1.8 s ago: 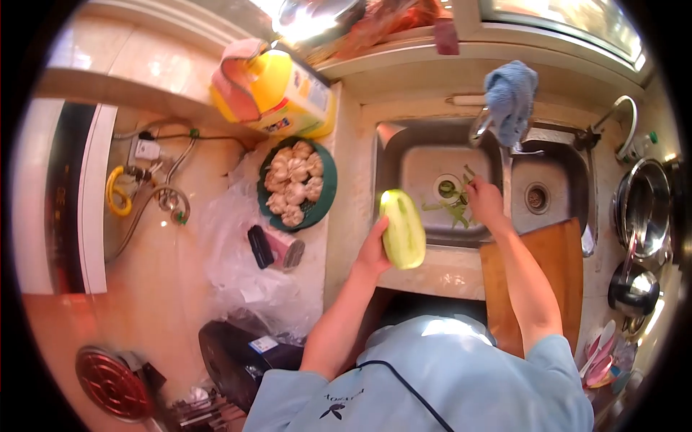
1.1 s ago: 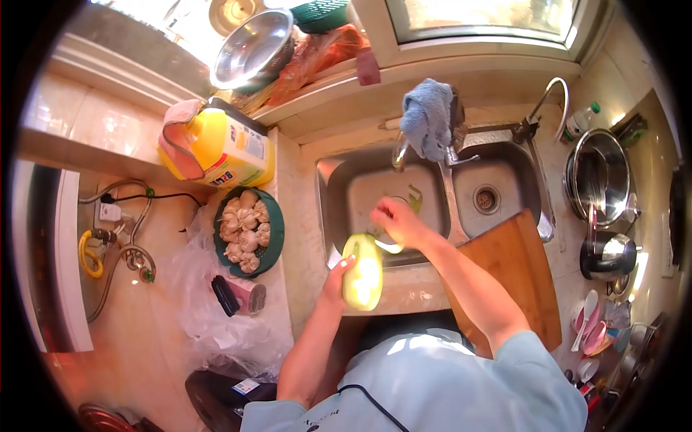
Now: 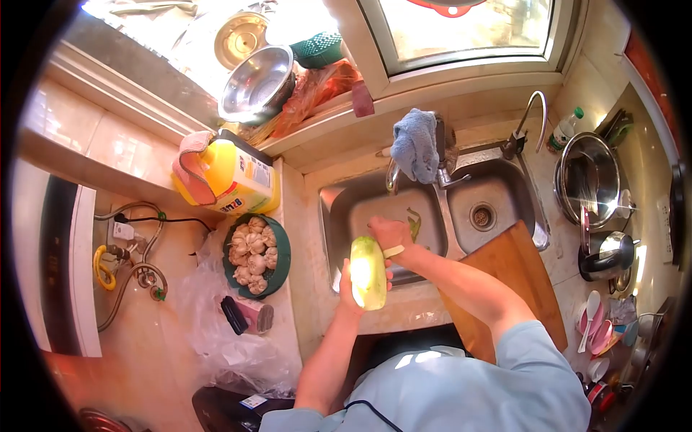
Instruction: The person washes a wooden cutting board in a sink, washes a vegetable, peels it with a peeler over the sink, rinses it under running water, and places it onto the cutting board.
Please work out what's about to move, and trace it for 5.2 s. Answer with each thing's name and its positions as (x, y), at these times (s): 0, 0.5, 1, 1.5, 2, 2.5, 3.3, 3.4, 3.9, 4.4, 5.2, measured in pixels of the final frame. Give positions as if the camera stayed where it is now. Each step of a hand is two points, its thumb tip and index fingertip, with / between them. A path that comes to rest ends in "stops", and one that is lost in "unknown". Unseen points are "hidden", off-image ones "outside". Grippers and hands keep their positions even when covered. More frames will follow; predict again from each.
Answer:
pale green zucchini: (368, 273) (378, 273) (363, 265) (376, 275) (360, 272) (366, 283) (362, 283) (361, 283) (356, 283) (359, 297) (362, 292)
small metal peeler: hidden hidden (417, 221) (414, 246) (402, 266) (377, 295) (363, 289) (363, 281) (365, 269) (361, 262) (364, 268)
left hand: (344, 259)/(378, 251) (357, 256)/(388, 253) (360, 262)/(363, 248) (383, 278)/(365, 259) (354, 273)/(361, 257) (353, 268)/(369, 264) (344, 269)/(368, 264) (345, 269)/(371, 265) (332, 271)/(362, 263) (338, 284)/(371, 280) (338, 282)/(372, 270)
right hand: (376, 232)/(377, 229) (382, 233)/(384, 230) (416, 223)/(414, 224) (422, 244)/(418, 243) (411, 249)/(404, 257) (380, 289)/(384, 289) (366, 287)/(368, 281) (363, 276)/(366, 273) (366, 260)/(369, 262) (360, 254)/(367, 257) (365, 252)/(370, 252)

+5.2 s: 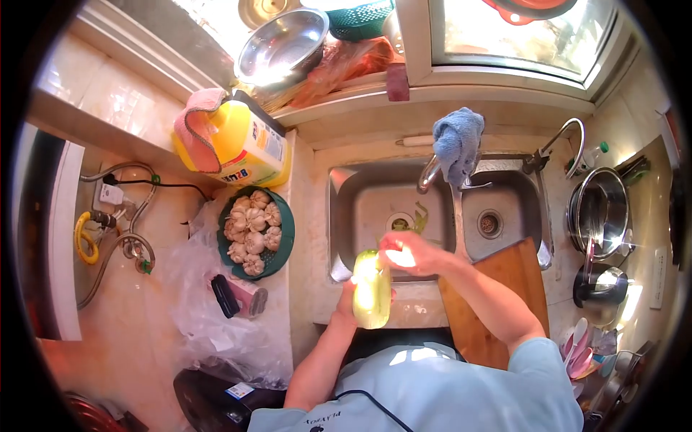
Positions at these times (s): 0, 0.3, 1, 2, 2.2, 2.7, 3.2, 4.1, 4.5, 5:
pale green zucchini: (371, 289) (375, 290) (375, 289) (378, 279) (381, 279) (369, 290) (377, 294) (384, 279) (386, 287) (370, 294)
small metal peeler: (378, 266) (382, 264) (382, 267) (396, 243) (396, 249) (390, 252) (405, 250) (405, 256) (406, 259) (401, 239)
left hand: (348, 277)/(383, 267) (368, 285)/(385, 270) (384, 300)/(377, 267) (381, 293)/(374, 263) (383, 288)/(376, 261) (375, 297)/(369, 268) (373, 307)/(384, 270) (354, 266)/(370, 262) (390, 302)/(392, 268) (372, 315)/(371, 276)
right hand: (383, 250)/(387, 249) (386, 261)/(387, 257) (386, 259)/(392, 258) (400, 241)/(410, 247) (397, 244)/(406, 249) (388, 243)/(397, 251) (404, 237)/(404, 243) (411, 225)/(407, 233) (407, 255)/(406, 250) (396, 238)/(401, 244)

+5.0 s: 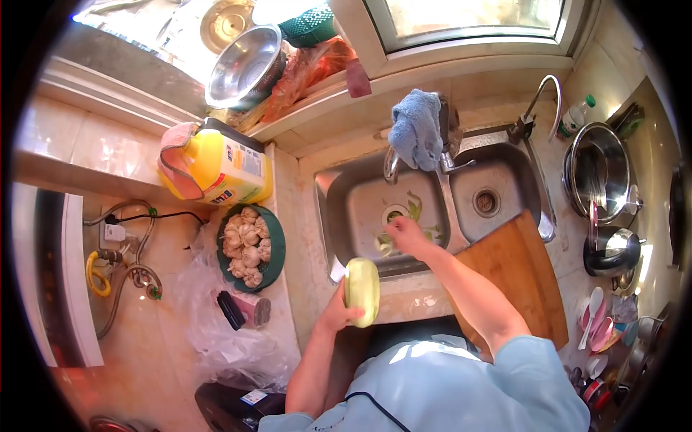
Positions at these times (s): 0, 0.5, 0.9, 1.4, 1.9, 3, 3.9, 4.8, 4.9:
pale green zucchini: (362, 292) (364, 288) (360, 286) (359, 284) (357, 280) (337, 259) (376, 291) (367, 282) (368, 280)
small metal peeler: (388, 232) (378, 246) (369, 259) (376, 254) (377, 259) (374, 260) (390, 219) (390, 233) (379, 246)
left hand: (365, 313)/(362, 274) (357, 293)/(367, 269) (345, 288)/(368, 268) (346, 290)/(362, 270) (343, 284)/(362, 263) (326, 264)/(331, 248) (370, 294)/(375, 270) (369, 289)/(368, 265) (369, 284)/(367, 258)
right hand: (383, 232)/(390, 237) (370, 243)/(372, 247) (372, 247)/(375, 255) (378, 244)/(377, 250) (380, 242)/(382, 251) (376, 242)/(379, 253) (392, 218)/(393, 222) (387, 222)/(391, 230) (377, 233)/(382, 241)

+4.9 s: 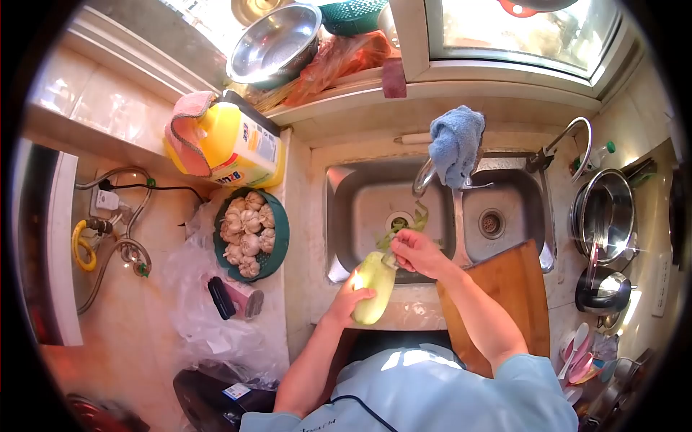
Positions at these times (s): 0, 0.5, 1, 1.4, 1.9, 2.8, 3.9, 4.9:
pale green zucchini: (373, 287) (371, 288) (373, 284) (375, 286) (375, 290) (389, 299) (402, 288) (368, 300)
small metal peeler: (391, 256) (384, 268) (383, 263) hidden hidden hidden (435, 267) (400, 252)
left hand: (374, 292)/(374, 265) (374, 294)/(370, 262) (376, 294)/(368, 260) (379, 299)/(369, 262) (379, 303)/(368, 267) (372, 268)/(378, 257) (394, 287)/(412, 278) (370, 307)/(378, 290)
right hand: (392, 242)/(395, 251) (385, 256)/(386, 260) (390, 249)/(392, 249) (398, 237)/(400, 241) (404, 237)/(404, 242) (391, 248)/(387, 250) (433, 254)/(429, 262) (395, 249)/(397, 253)

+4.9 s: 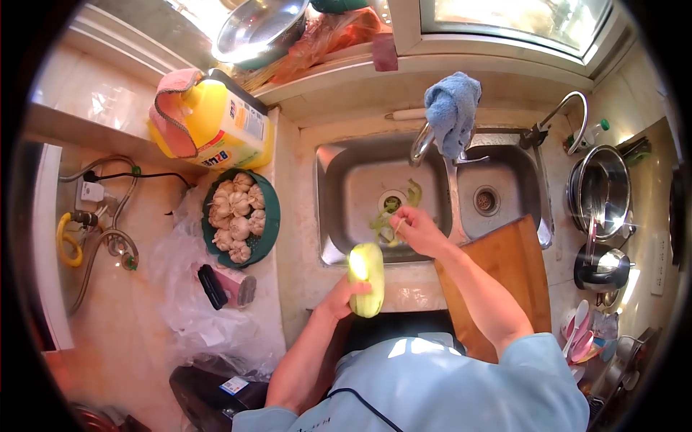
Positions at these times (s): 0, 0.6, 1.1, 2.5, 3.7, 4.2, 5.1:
pale green zucchini: (365, 280) (370, 276) (369, 270) (370, 266) (353, 258) (347, 255) (350, 252)
small metal peeler: (397, 228) (395, 231) (394, 240) (398, 232) (461, 174) (424, 190) (423, 228)
left hand: (368, 286)/(375, 269) (376, 289)/(372, 258) (375, 292)/(363, 253) (376, 284)/(366, 247) (319, 248)/(374, 230) (315, 246)/(363, 226) (331, 246)/(357, 234)
right hand: (391, 224)/(393, 229) (390, 221)/(390, 225) (393, 225)/(394, 232) (400, 219)/(398, 226) (471, 170)/(474, 168) (427, 173)/(428, 179) (424, 219)/(426, 219)

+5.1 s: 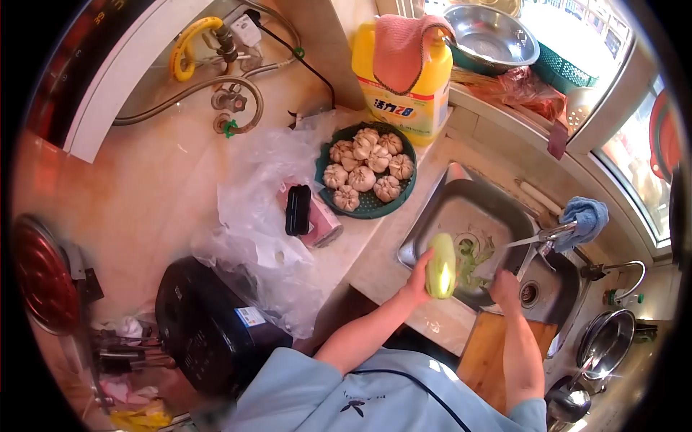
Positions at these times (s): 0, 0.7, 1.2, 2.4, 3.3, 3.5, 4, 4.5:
pale green zucchini: (440, 266) (426, 259) (506, 245) (508, 245) (515, 240) (507, 235) (518, 245) (457, 256)
small metal peeler: (487, 283) (421, 260) (353, 235) stops
left hand: (432, 252)/(453, 255) (412, 247)/(439, 255) (509, 238)/(516, 241) (524, 217)/(524, 222) (531, 214)/(528, 215) (524, 211)/(511, 203) (520, 217)/(528, 229) (463, 258)/(467, 235)
right hand: (495, 277)/(495, 279) (357, 260)/(355, 244) (513, 247)/(515, 247) (524, 238)/(509, 233) (528, 237)/(511, 230) (520, 245)/(508, 241) (545, 266)/(537, 271) (514, 288)/(520, 285)

